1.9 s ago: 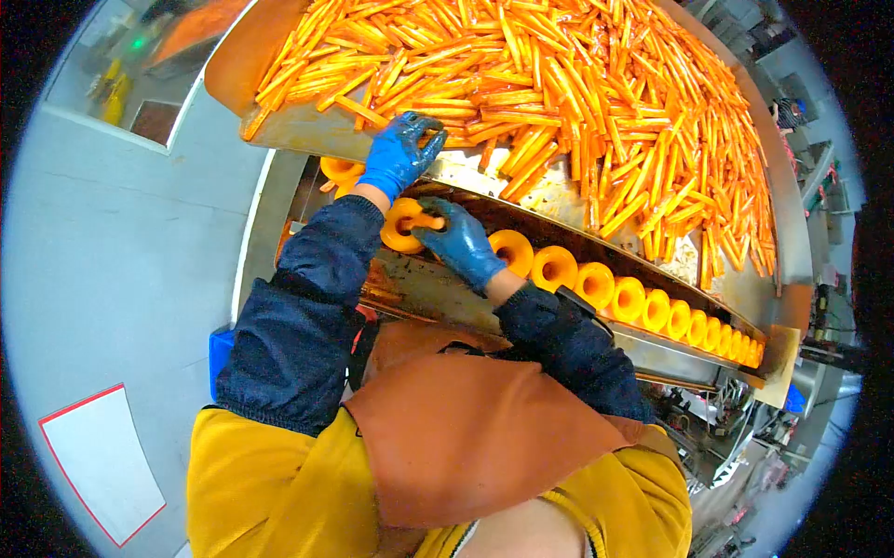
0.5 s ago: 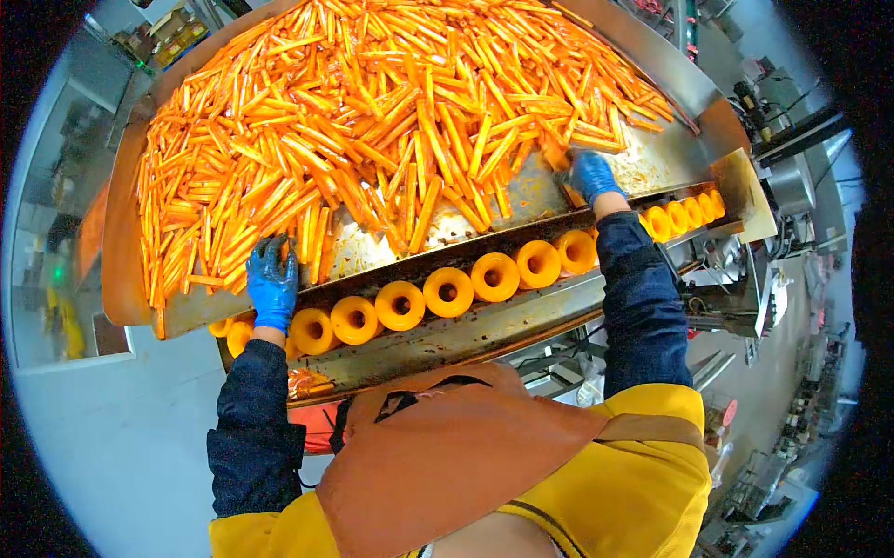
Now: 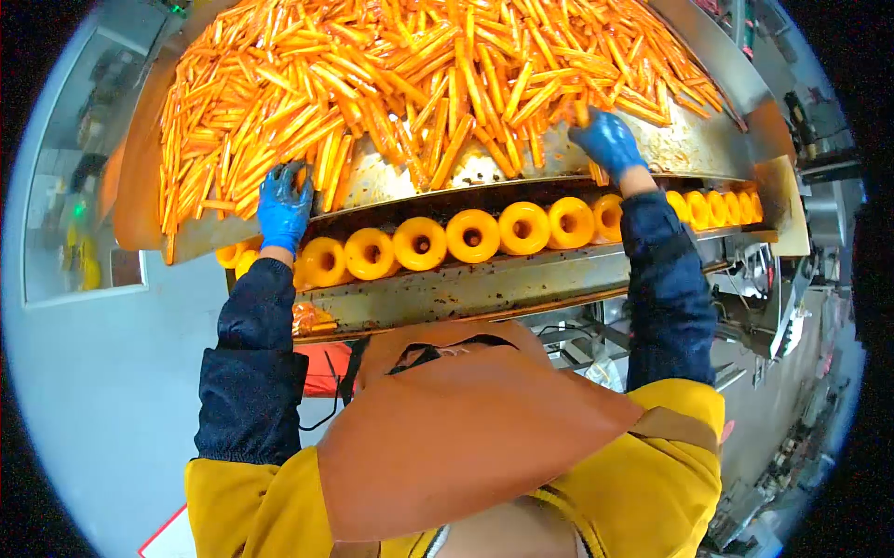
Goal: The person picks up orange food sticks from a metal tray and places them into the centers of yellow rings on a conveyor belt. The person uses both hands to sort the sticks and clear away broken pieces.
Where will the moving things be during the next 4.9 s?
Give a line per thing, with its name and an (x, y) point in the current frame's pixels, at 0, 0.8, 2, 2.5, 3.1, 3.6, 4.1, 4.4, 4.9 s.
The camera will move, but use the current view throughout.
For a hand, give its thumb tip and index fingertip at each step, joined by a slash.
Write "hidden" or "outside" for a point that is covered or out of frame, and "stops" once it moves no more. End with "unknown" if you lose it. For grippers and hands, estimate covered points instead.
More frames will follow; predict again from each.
bunch of orange food sticks: (590, 139) (403, 232) hidden hidden hidden hidden hidden hidden hidden
bunch of orange food sticks: hidden hidden hidden (426, 123) (340, 234) hidden hidden hidden hidden
bunch of orange food sticks: hidden hidden hidden hidden (436, 176) (439, 161) (451, 124) (508, 94) (391, 206)
right hand: (574, 130)/(586, 117) (382, 226)/(382, 216) (351, 237)/(349, 219) (429, 130)/(421, 118) (317, 252)/(315, 234) (463, 169)/(457, 151) (454, 142)/(468, 127) (489, 112)/(490, 104) (378, 235)/(380, 224)

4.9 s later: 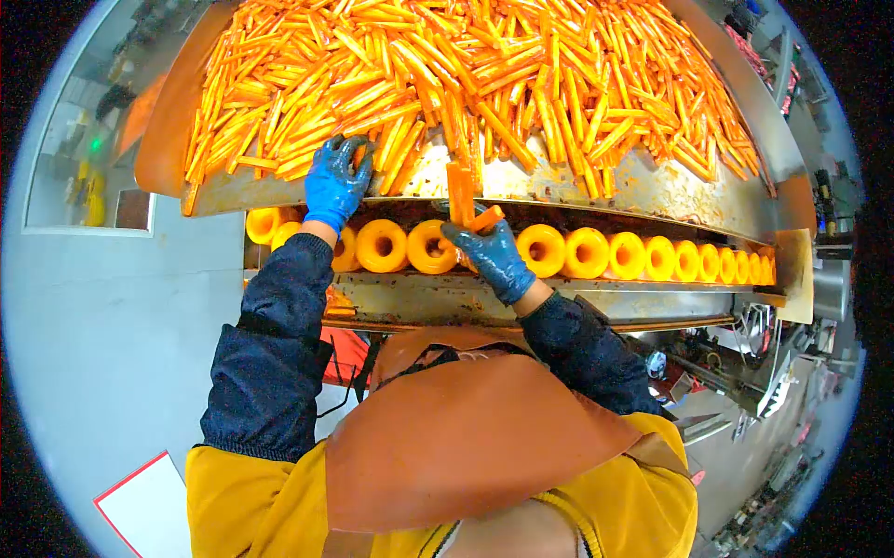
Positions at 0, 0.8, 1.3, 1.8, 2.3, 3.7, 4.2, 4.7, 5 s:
bunch of orange food sticks: (467, 205) (448, 227) (470, 231) (520, 228) (556, 210) hidden hidden hidden hidden
bunch of orange food sticks: hidden hidden hidden hidden hidden (375, 198) (360, 234) (348, 249) (372, 251)
bunch of orange food sticks: hidden hidden hidden hidden hidden (532, 190) (488, 250) (476, 205) hidden
left hand: (368, 158)/(362, 141) (366, 157)/(362, 142) (461, 241)/(451, 203) (459, 247)/(459, 224) (364, 179)/(366, 165) (378, 202)/(390, 193) (366, 243)/(373, 234) (354, 261)/(358, 253) (376, 266)/(378, 253)
right hand: (442, 232)/(444, 220) (436, 247)/(433, 232) (464, 253)/(468, 232) (509, 248)/(518, 235) (530, 223)/(536, 216) (513, 203)/(516, 189) (508, 246)/(507, 232) (478, 223)/(474, 201) (452, 227)/(468, 207)

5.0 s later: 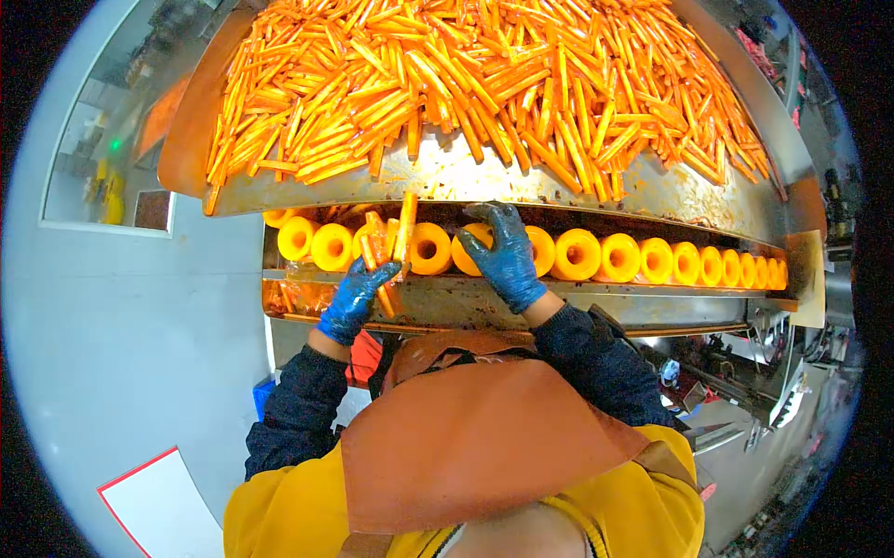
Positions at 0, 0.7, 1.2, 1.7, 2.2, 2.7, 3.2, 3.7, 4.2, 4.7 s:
bunch of orange food sticks: (387, 251) (371, 237) (357, 230) hidden hidden hidden hidden hidden hidden hidden
bunch of orange food sticks: hidden hidden hidden hidden (380, 90) (331, 158) (436, 229) (382, 232) (365, 244) (394, 254)
bunch of orange food sticks: hidden hidden hidden hidden hidden hidden hidden (479, 221) (497, 235) hidden
left hand: (391, 264)/(393, 253) (385, 248)/(388, 227) (365, 244)/(364, 230) (373, 231)/(359, 210) (393, 106)/(392, 90) (331, 154)/(336, 147) (455, 243)/(446, 226) (416, 242)/(408, 225) (387, 251)/(384, 240) (402, 268)/(409, 254)
right hand: (463, 228)/(480, 209) (496, 248)/(499, 223) (599, 240)/(600, 226) (667, 192)/(667, 182) (657, 172)/(662, 172) (657, 173)/(662, 172) (645, 189)/(647, 175) (473, 227)/(475, 207) (487, 233)/(490, 217) (420, 254)/(429, 224)

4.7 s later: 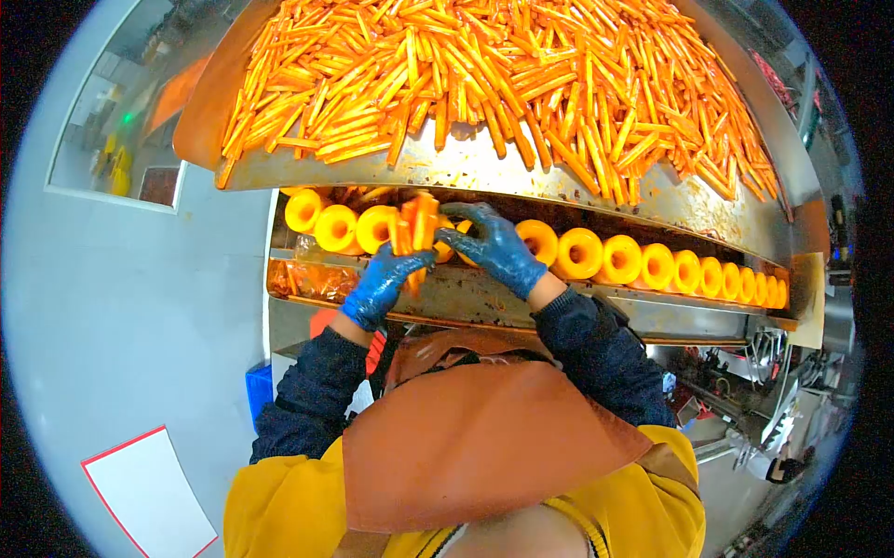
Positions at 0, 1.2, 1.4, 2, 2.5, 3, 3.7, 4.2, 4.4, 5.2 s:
bunch of orange food sticks: (415, 237) (390, 241) (356, 225) (314, 223) (299, 210) hidden hidden hidden hidden hidden
bunch of orange food sticks: hidden hidden hidden hidden (347, 149) (351, 142) (358, 214) (367, 219) (334, 216) (315, 205)
left hand: (422, 251)/(429, 239) (406, 265)/(421, 254) (366, 219)/(375, 211) (345, 222)/(333, 207) (328, 197)/(319, 186) (356, 154)/(354, 129) (357, 198)/(359, 188) (379, 213)/(374, 194) (359, 209)/(353, 194) (340, 195)/(341, 190)
right hand: (442, 238)/(451, 210) (515, 211)/(513, 191) (470, 199)/(468, 178) (564, 215)/(565, 199) (669, 206)/(669, 195) (678, 187)/(681, 181) (664, 179)/(670, 178) stops

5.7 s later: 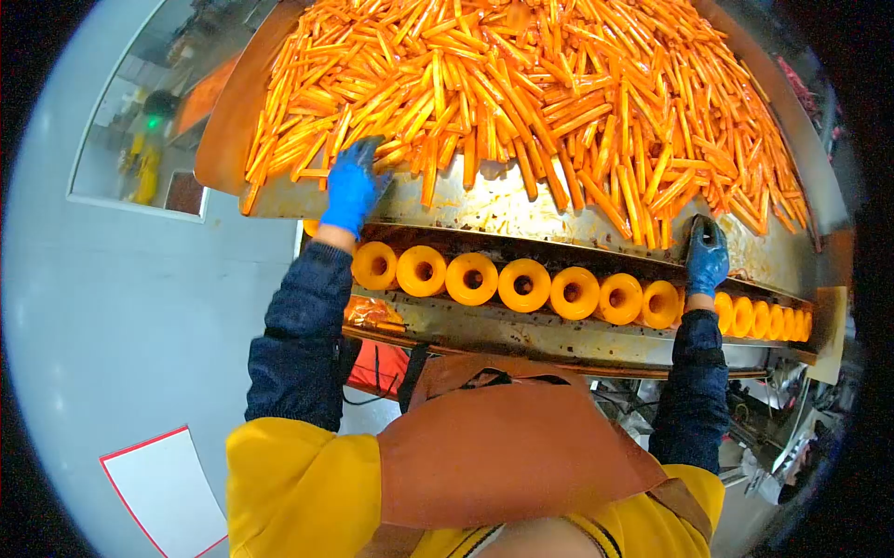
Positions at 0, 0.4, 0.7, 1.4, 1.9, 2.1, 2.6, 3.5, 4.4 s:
bunch of orange food sticks: hidden (365, 192) (392, 260) hidden hidden hidden hidden hidden hidden
bunch of orange food sticks: hidden hidden hidden hidden hidden hidden (653, 211) (600, 255) hidden
left hand: (388, 164)/(379, 139) (385, 179)/(377, 167) (396, 262)/(394, 247) (401, 226)/(386, 198) (504, 115)/(490, 68) (534, 141)/(524, 100) (461, 180)/(455, 139) (444, 192)/(426, 153) (445, 192)/(427, 153)
right hand: (700, 220)/(704, 220) (700, 221)/(704, 219) (698, 221)/(703, 220) (700, 223)/(705, 219) (591, 193)/(629, 159) (584, 194)/(605, 154) (667, 211)/(660, 191) (590, 258)/(585, 243) (574, 216)/(588, 196)

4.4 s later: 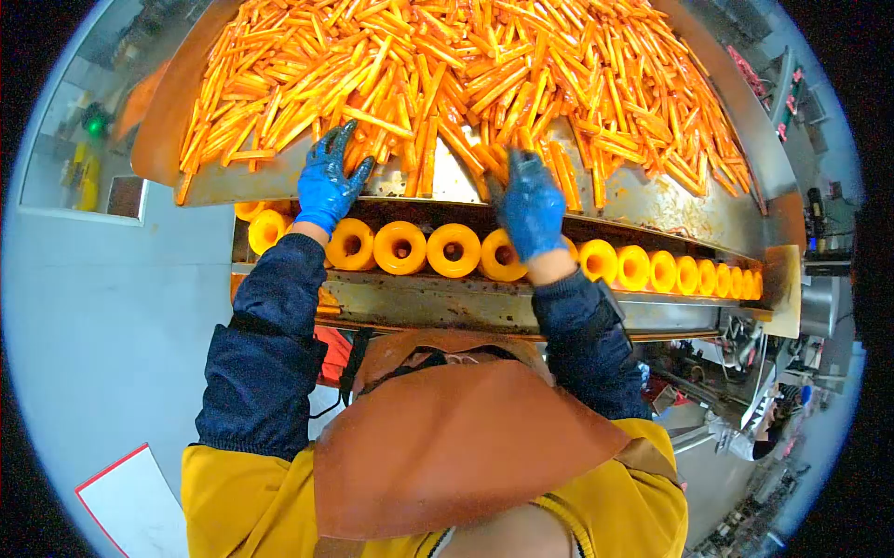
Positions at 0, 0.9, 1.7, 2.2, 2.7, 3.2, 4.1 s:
bunch of orange food sticks: (500, 162) (431, 222) hidden hidden hidden hidden hidden
bunch of orange food sticks: (563, 174) (563, 174) (574, 162) (447, 214) (415, 233) (402, 227) hidden
left hand: (369, 162)/(352, 124) (367, 161)/(351, 125) (369, 160)/(351, 124) (366, 161)/(350, 124) (367, 159)/(350, 124) (362, 159)/(347, 125) (311, 162)/(307, 145)
right hand: (499, 175)/(512, 155) (407, 220)/(405, 215) (568, 155)/(583, 145) (433, 214)/(433, 200) (404, 229)/(405, 223) (372, 228)/(377, 211) (404, 147)/(430, 123)

